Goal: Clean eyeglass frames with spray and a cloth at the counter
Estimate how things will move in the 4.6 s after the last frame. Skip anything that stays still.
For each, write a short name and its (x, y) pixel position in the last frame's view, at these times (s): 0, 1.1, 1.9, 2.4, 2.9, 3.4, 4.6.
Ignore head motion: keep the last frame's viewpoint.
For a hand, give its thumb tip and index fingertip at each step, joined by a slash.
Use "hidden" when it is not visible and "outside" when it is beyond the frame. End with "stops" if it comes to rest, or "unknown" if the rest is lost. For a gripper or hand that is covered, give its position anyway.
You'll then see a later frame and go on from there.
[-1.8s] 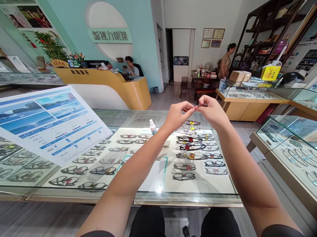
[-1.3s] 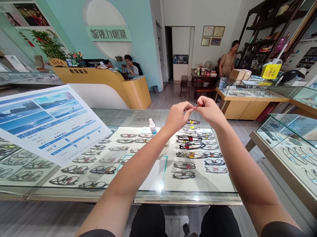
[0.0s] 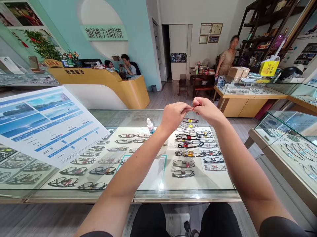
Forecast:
clear eyeglass frames with yellow tag: (188, 126) (190, 125) (191, 103) (186, 122) (183, 123) (182, 125) (183, 132)
left hand: (190, 109)/(191, 111) (189, 126)/(187, 130) (186, 106)/(189, 109) (183, 125)/(182, 124) (183, 127)/(182, 129) (181, 128)/(181, 128) (177, 133)/(179, 135)
right hand: (195, 114)/(199, 106) (198, 116)/(198, 106) (194, 111)/(195, 111) (186, 125)/(190, 131) (184, 127)/(186, 133) (183, 129)/(184, 133) (195, 121)/(197, 130)

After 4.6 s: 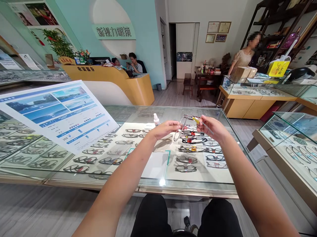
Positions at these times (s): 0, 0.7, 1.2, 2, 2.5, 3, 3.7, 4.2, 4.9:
clear eyeglass frames with yellow tag: (188, 126) (189, 120) (190, 108) (188, 122) (204, 112) (208, 108) (194, 114) (184, 118) (185, 118)
small white spray bottle: (156, 120) (156, 120) (156, 120) (156, 120) (156, 120) (157, 120) (168, 122) (171, 125) (173, 125)
left hand: (183, 127)/(184, 130) (189, 125)/(186, 128) (180, 117)/(179, 119) (188, 124)/(185, 125) (163, 110)/(163, 113) (163, 123)/(158, 118) (164, 107)/(169, 127) (170, 111)/(171, 131) (174, 113)/(173, 131)
right hand: (200, 117)/(202, 126) (187, 124)/(192, 125) (197, 123)/(199, 119) (184, 129)/(183, 124) (187, 125)/(188, 123) (192, 120)/(191, 117) (187, 125)/(181, 125) (184, 128)/(177, 132) (184, 127)/(177, 131)

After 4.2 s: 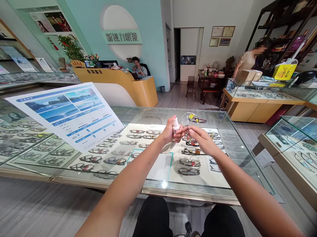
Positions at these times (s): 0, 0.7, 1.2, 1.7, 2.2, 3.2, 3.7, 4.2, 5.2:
clear eyeglass frames with yellow tag: (189, 120) (190, 119) (196, 116) stops
small white spray bottle: (176, 126) (179, 127) (184, 132) (180, 127) (165, 118) stops
beige cleaning cloth: (169, 145) (169, 145) (169, 145) (169, 145) (169, 145) (169, 145) (164, 147) (167, 143) (176, 141)
left hand: (175, 113)/(176, 132) (179, 115)/(178, 133) (188, 124)/(182, 138) (181, 117)/(180, 132) (167, 122)/(167, 119) (173, 144)/(174, 140) (173, 140)/(173, 139) (176, 137)/(174, 135) (178, 129)/(171, 130)
right hand: (189, 130)/(181, 134) (190, 129)/(182, 133) (195, 122)/(189, 125) (196, 122)/(189, 124) stops

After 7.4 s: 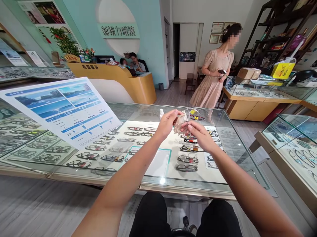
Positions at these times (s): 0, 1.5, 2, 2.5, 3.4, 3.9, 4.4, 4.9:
beige cleaning cloth: (181, 122) (192, 122) (192, 120) (191, 120) (185, 126) (185, 126) (185, 127) (184, 124)
left hand: (181, 110)/(182, 117) (187, 117)/(184, 124) (188, 122)/(186, 121) (188, 118)/(186, 123) stops
right hand: (187, 125)/(181, 129) (185, 129)/(180, 137) (189, 124)/(184, 132) (188, 124)/(182, 132) (195, 126)/(192, 126) (196, 127)/(192, 129) (198, 125)/(196, 128) (197, 128)/(196, 131)

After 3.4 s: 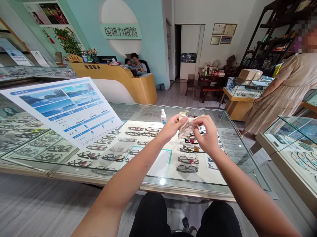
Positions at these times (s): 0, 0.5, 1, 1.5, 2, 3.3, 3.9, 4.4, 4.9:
beige cleaning cloth: (186, 126) (186, 126) (187, 127) (185, 125) (184, 122) (187, 124) (188, 124) (189, 123) (191, 118)
right hand: (197, 127)/(194, 126) (197, 128)/(193, 129) (199, 126)/(197, 128) (199, 128)/(197, 132) (190, 128)/(190, 127) (190, 127)/(191, 129) (190, 128)/(191, 130) (190, 128)/(191, 131) (188, 129)/(190, 133)

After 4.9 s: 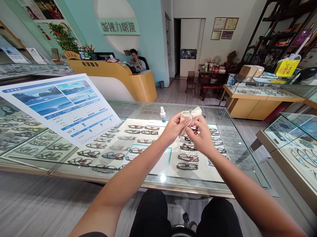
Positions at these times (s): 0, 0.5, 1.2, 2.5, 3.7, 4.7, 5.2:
clear eyeglass frames with yellow tag: (188, 117) (187, 115) (197, 110) (198, 110) (192, 107) stops
beige cleaning cloth: (191, 116) (187, 119) (191, 126) (194, 128) (191, 124) stops
left hand: (191, 118)/(189, 120) (192, 120)/(189, 117) (189, 114)/(192, 121) (201, 126)/(198, 127) (192, 116)/(191, 122) stops
right hand: (187, 127)/(190, 131) (188, 124)/(188, 127) (199, 116)/(200, 120) (198, 116)/(197, 120) (197, 125)/(200, 117) (201, 120)/(202, 123) (202, 123)/(200, 124)

